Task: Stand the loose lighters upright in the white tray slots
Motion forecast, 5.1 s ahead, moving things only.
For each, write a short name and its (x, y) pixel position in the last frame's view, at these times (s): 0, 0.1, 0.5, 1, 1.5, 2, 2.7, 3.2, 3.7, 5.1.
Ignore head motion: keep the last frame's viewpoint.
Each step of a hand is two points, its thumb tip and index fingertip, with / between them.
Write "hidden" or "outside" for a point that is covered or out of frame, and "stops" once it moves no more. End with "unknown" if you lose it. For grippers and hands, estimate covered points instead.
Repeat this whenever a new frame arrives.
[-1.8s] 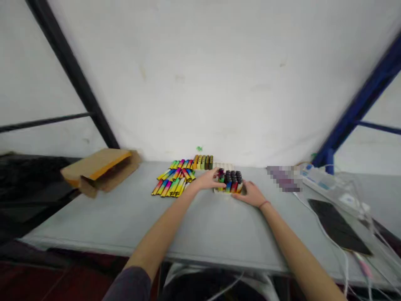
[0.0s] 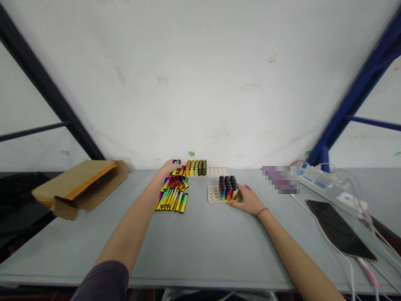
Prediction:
bunch of rainbow lighters: (176, 164) (176, 165) (176, 167) (171, 172) (163, 172) (163, 172) (163, 172) hidden hidden hidden
bunch of rainbow lighters: (222, 187) (222, 187) (222, 187) (222, 187) (222, 186) (222, 187) (216, 182) (171, 169) (166, 173) hidden
blue and yellow lighter: hidden hidden hidden hidden hidden (220, 200) (216, 198) (216, 198) (216, 198) (182, 180)

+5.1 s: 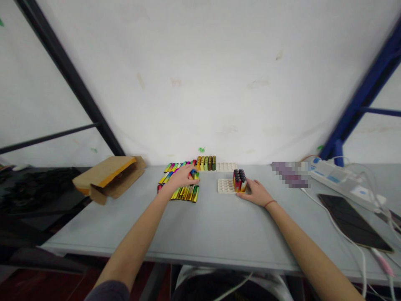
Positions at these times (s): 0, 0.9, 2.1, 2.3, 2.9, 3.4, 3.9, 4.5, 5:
bunch of rainbow lighters: (237, 181) (237, 178) (233, 177) (235, 177) (178, 170) (173, 176) (176, 177) hidden hidden
left hand: (199, 182)/(200, 174) (240, 191)/(241, 174) (239, 182)/(235, 179) (240, 184)/(237, 177) (190, 174)/(186, 174) (179, 180)/(173, 180) (177, 171)/(173, 172) (187, 161)/(183, 158) (213, 165)/(214, 161)

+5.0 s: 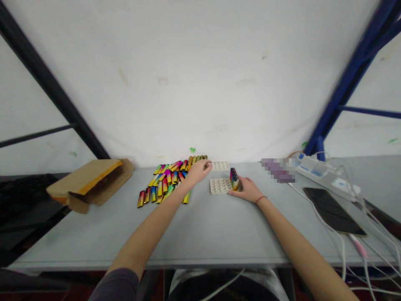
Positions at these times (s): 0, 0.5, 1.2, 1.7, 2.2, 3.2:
bunch of rainbow lighters: (235, 181) (237, 176) (239, 174) (229, 165) (163, 160) (172, 163)
small bunch of rainbow lighters: (232, 173) hidden hidden (236, 178) stops
left hand: (205, 164)/(206, 161) (242, 175)/(234, 177) (242, 177)/(237, 175) (231, 160)/(228, 163) (169, 160)/(164, 165) (177, 162)/(177, 161)
right hand: (229, 193)/(232, 180) (232, 191)/(235, 174) (230, 190)/(234, 179) (228, 190)/(236, 171) stops

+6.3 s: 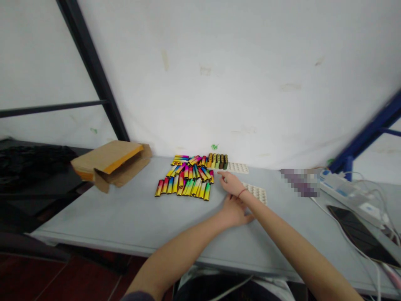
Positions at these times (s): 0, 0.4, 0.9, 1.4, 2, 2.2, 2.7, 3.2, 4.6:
white slotted tray: (254, 194) (266, 189) (258, 169) (260, 169) (260, 169) (260, 169) (259, 169) (264, 179) (261, 186)
left hand: (257, 216)/(250, 195) (250, 208)/(246, 191) (247, 204)/(242, 190) (245, 193)/(241, 182) (241, 193)/(239, 184) unknown

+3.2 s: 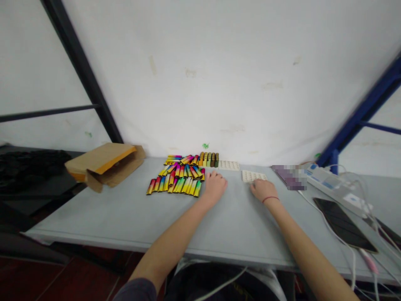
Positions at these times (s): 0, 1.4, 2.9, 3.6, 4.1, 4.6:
white slotted tray: (254, 176) (250, 182) (242, 184) stops
magenta and gold lighter: (203, 174) (208, 170) (228, 176) (234, 175) stops
left hand: (225, 181)/(223, 182) (207, 172)/(208, 170) (227, 179)/(233, 170) (231, 180)/(238, 172) stops
right hand: (252, 183)/(255, 186) (232, 177)/(231, 177) (238, 175)/(238, 174) (239, 174)/(239, 173) (237, 175)/(235, 175) (238, 178)/(236, 174)

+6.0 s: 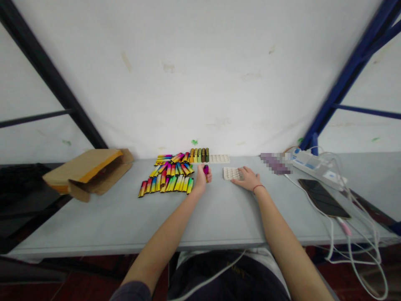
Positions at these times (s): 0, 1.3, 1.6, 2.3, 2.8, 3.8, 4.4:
white slotted tray: (234, 174) (232, 174) (232, 174) (231, 174) (223, 180) stops
magenta and gold lighter: (206, 171) (202, 170) (202, 170) (210, 168) (214, 167) (224, 169) (228, 171)
left hand: (202, 160)/(207, 172) (198, 163)/(203, 171) (199, 164)/(204, 170) (206, 157)/(212, 164) (219, 168)/(217, 166) (228, 173)/(227, 172) (216, 172)/(216, 171)
right hand: (231, 180)/(236, 171) (230, 180)/(235, 171) (231, 180)/(235, 171) (230, 181)/(234, 168) (223, 191)/(225, 172) (224, 192)/(223, 178) (223, 189)/(227, 177)

